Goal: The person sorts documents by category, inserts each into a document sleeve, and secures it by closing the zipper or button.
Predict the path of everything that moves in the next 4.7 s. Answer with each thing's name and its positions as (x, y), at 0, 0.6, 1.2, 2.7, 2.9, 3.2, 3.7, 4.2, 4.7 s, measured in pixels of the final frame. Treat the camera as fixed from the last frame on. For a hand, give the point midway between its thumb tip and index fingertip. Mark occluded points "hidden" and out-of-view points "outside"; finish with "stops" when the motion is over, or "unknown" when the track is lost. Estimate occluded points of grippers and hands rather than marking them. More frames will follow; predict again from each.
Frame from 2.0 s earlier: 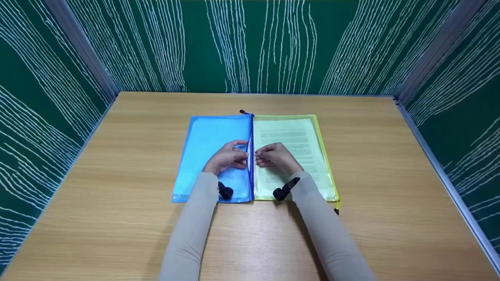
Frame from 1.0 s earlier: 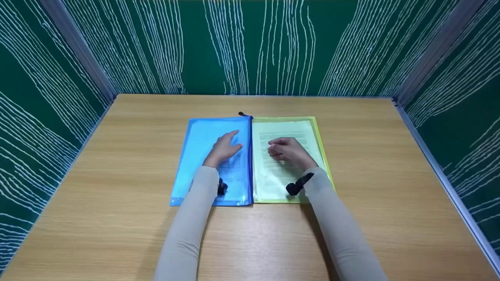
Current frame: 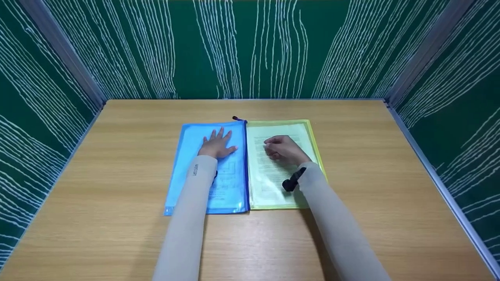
right hand: (274, 143) (269, 139) (269, 129) (261, 129) (267, 127) (271, 128) (282, 133) (278, 139) (275, 142)

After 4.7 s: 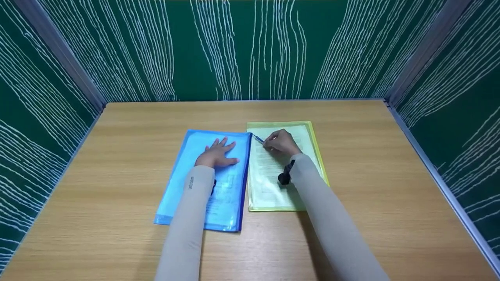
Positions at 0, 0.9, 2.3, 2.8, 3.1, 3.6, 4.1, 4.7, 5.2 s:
blue zippered document sleeve: (208, 177) (208, 175) (207, 171) (206, 170) (204, 170) (202, 169) (201, 169) stops
right hand: (274, 144) (270, 149) (268, 155) (268, 159) (268, 162) (269, 167) (270, 172) (273, 181) (276, 189)

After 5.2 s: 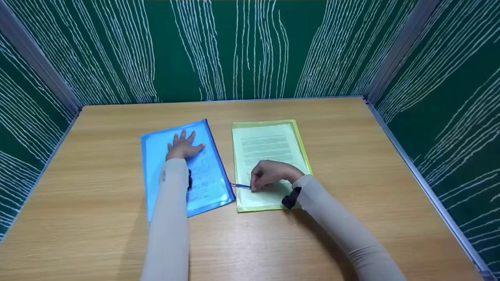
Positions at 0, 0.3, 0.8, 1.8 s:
right hand: (264, 187) (266, 192) (270, 199) unknown

